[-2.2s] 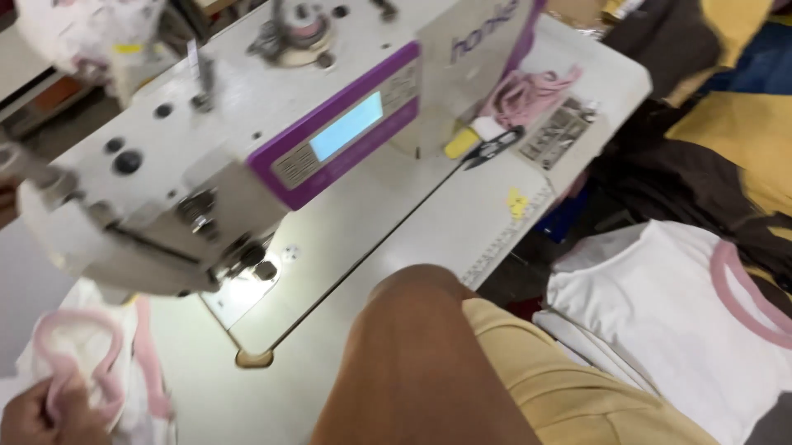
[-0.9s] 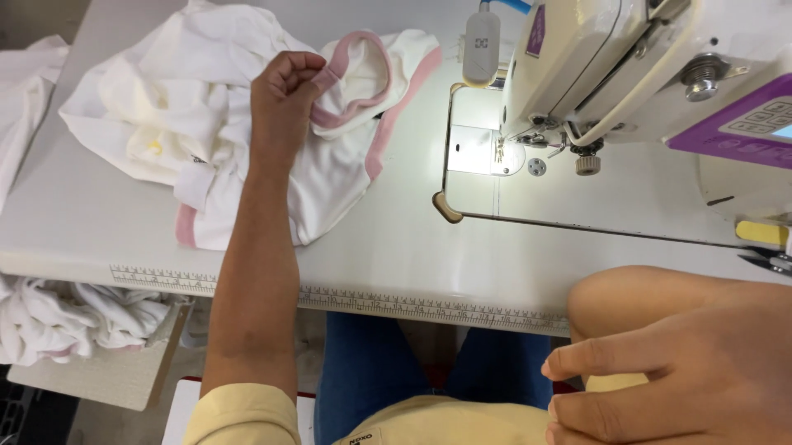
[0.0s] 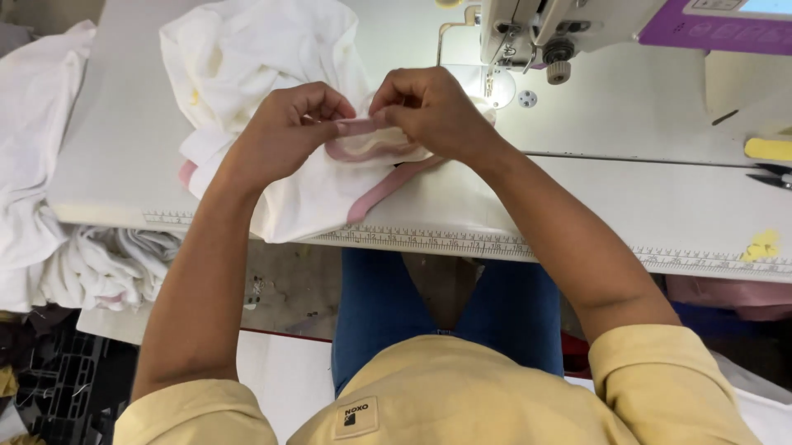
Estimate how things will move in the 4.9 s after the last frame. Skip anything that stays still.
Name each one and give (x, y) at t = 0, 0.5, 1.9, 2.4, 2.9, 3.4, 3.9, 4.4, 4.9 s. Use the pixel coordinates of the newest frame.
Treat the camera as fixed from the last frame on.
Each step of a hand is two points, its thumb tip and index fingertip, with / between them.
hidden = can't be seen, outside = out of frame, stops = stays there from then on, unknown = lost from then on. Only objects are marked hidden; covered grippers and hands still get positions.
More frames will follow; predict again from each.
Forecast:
white T-shirt with pink trim: (278, 105) (287, 144) (312, 158) (231, 35) (280, 94) (250, 99) (257, 96) (249, 101) (253, 119)
left hand: (345, 121)/(350, 116) (329, 77)/(338, 79) (286, 36)/(281, 53) unknown
right hand: (377, 115)/(372, 115) (379, 85)/(370, 86) (408, 139)/(407, 135) (361, 58)/(370, 57) (415, 259)/(418, 241) (370, 164)/(369, 142) (409, 190)/(395, 193) (456, 130)/(459, 133) (504, 85)/(514, 89)

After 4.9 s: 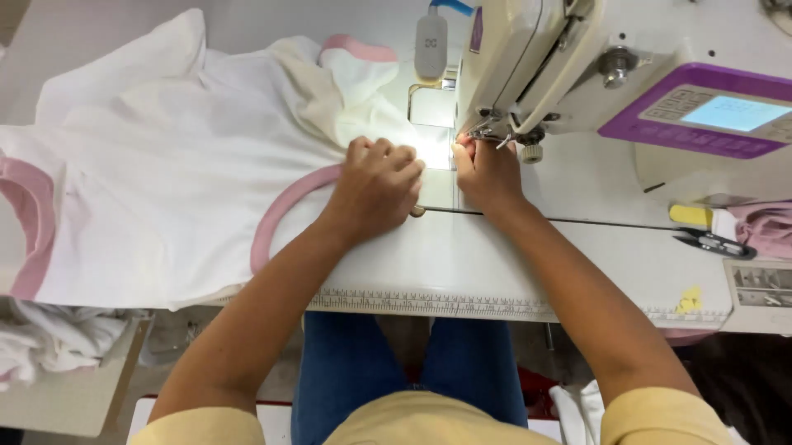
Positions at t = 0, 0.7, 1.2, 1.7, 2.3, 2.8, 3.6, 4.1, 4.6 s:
white T-shirt with pink trim: (186, 167) (182, 167) (208, 177) (225, 157) (255, 148) (253, 142) (290, 132) (270, 135) (262, 132)
left hand: (417, 174)/(417, 163) (405, 181)/(408, 170) (428, 174)/(429, 177) (428, 168)/(436, 164) (441, 154)/(440, 159) (448, 154)/(443, 163) (441, 155)/(449, 150) (434, 156)/(455, 145) (420, 154)/(455, 144)
right hand: (457, 137)/(466, 141) (478, 156)/(483, 163) (445, 179)/(450, 181) (453, 177)/(453, 180) (463, 173)/(454, 166) (467, 177)/(462, 171) (469, 170)/(462, 169) (481, 169)/(477, 157) (506, 149)/(521, 170)

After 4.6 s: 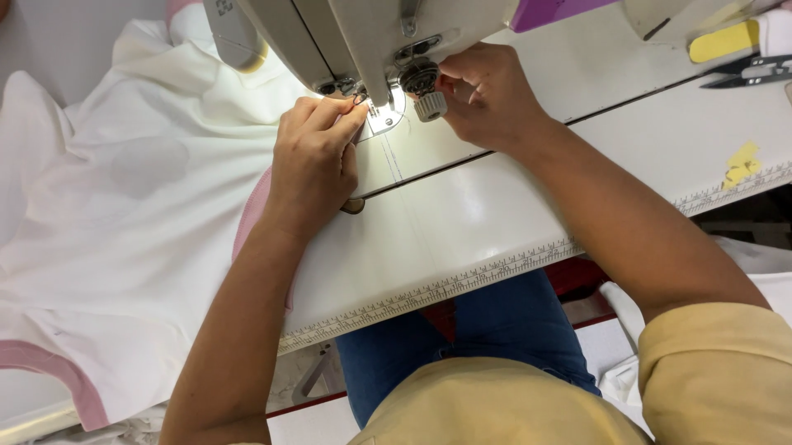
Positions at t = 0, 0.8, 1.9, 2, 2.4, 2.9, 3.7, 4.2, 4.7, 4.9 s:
white T-shirt with pink trim: (130, 222) (126, 226) (83, 341) (78, 353) (68, 370) (84, 364) (106, 358) (117, 325) (95, 386) (92, 320)
left hand: (335, 137)/(368, 108) (343, 122)/(351, 120) (268, 219)/(283, 205) (266, 225)/(281, 213) (265, 246)/(270, 228) (285, 257)/(285, 226) (313, 261)/(320, 247) (339, 253)/(341, 243) (89, 258)/(67, 240) (203, 286)/(176, 261)
right hand: (432, 85)/(460, 106) (430, 98)/(444, 99) (319, 196)/(325, 230) (314, 200)/(317, 233) (309, 215)/(307, 249) (314, 233)/(307, 261) (315, 278)/(326, 256) (349, 260)/(330, 255) (184, 206)/(237, 217) (280, 217)/(299, 219)

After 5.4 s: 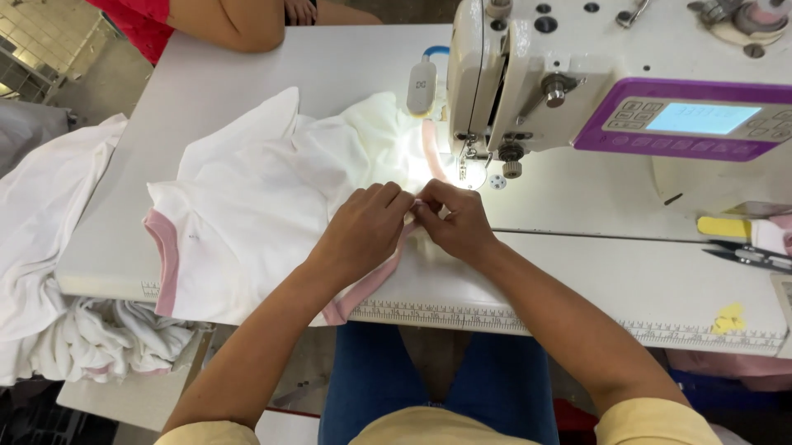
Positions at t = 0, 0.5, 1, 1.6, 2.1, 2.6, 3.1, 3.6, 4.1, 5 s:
white T-shirt with pink trim: (278, 204) (273, 198) (276, 195) (273, 199) (279, 194) (267, 204) (249, 173) (288, 203) (306, 176) (341, 131)
left hand: (402, 213)/(406, 210) (387, 177)/(401, 172) (401, 189)/(413, 180) (409, 188)/(409, 183) (404, 190)/(405, 190) (254, 126)/(263, 134) (356, 108)/(351, 105) (440, 206)/(447, 195) (439, 152)/(444, 153) (456, 194)/(464, 188)
right hand: (415, 203)/(414, 210) (422, 192)/(413, 191) (415, 188)/(412, 198) (411, 196)/(416, 185) (411, 190)/(407, 187) (310, 163)/(319, 167) (385, 166)/(395, 174) (462, 204)/(466, 198) (474, 197)/(470, 192) (478, 191)/(482, 185)

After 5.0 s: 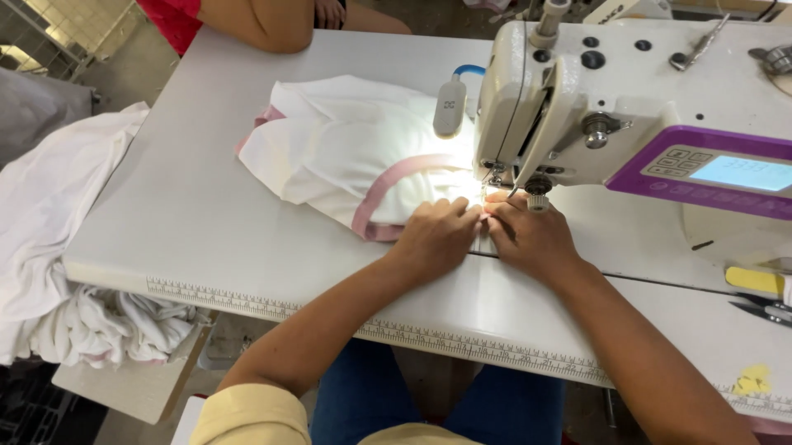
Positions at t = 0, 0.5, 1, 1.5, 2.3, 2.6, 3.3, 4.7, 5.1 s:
white T-shirt with pink trim: (353, 148) (345, 155) (359, 138) (366, 141) (362, 132) (359, 133) (364, 132) (369, 133) (366, 123)
left hand: (464, 223)/(472, 217) (461, 199)/(450, 208) (472, 205)/(474, 205) (465, 196)/(469, 201) (468, 217)/(477, 217) (464, 228)/(479, 206) (468, 234)/(477, 209) (471, 225)/(472, 198) (471, 225)/(475, 197)
right hand: (486, 221)/(491, 214) (489, 237)/(488, 210) (490, 231)/(483, 204) (498, 213)/(492, 206) (495, 231)/(485, 222) (499, 228)/(488, 214) (499, 226)/(486, 207) (497, 218)/(506, 223) (498, 202)/(500, 206)

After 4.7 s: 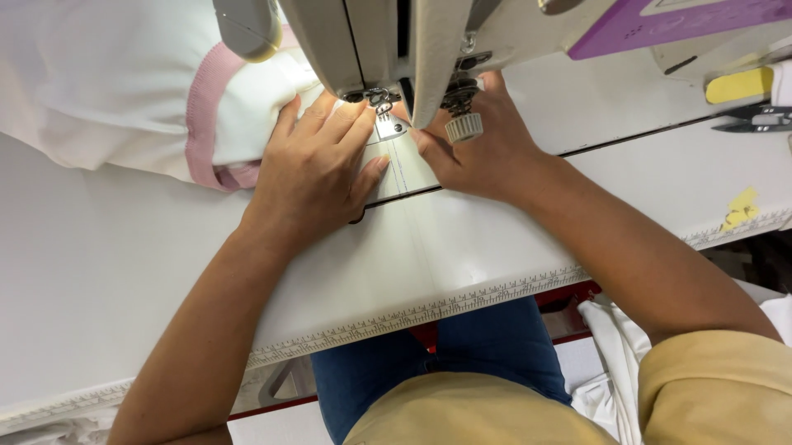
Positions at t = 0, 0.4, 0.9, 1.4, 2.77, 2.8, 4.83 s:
white T-shirt with pink trim: (142, 80) (124, 62) (123, 59) (102, 92) (191, 322) (187, 331) outside
left hand: (383, 156)/(369, 117) (384, 157)/(373, 111) (364, 149)/(369, 115) (288, 164)/(300, 141) (306, 346)/(318, 353) (305, 355)/(315, 365) outside
right hand: (415, 129)/(429, 131) (407, 111)/(412, 114) (437, 115)/(434, 114) (448, 129)/(444, 119) (379, 313)/(365, 313) (371, 325)/(365, 321) unknown

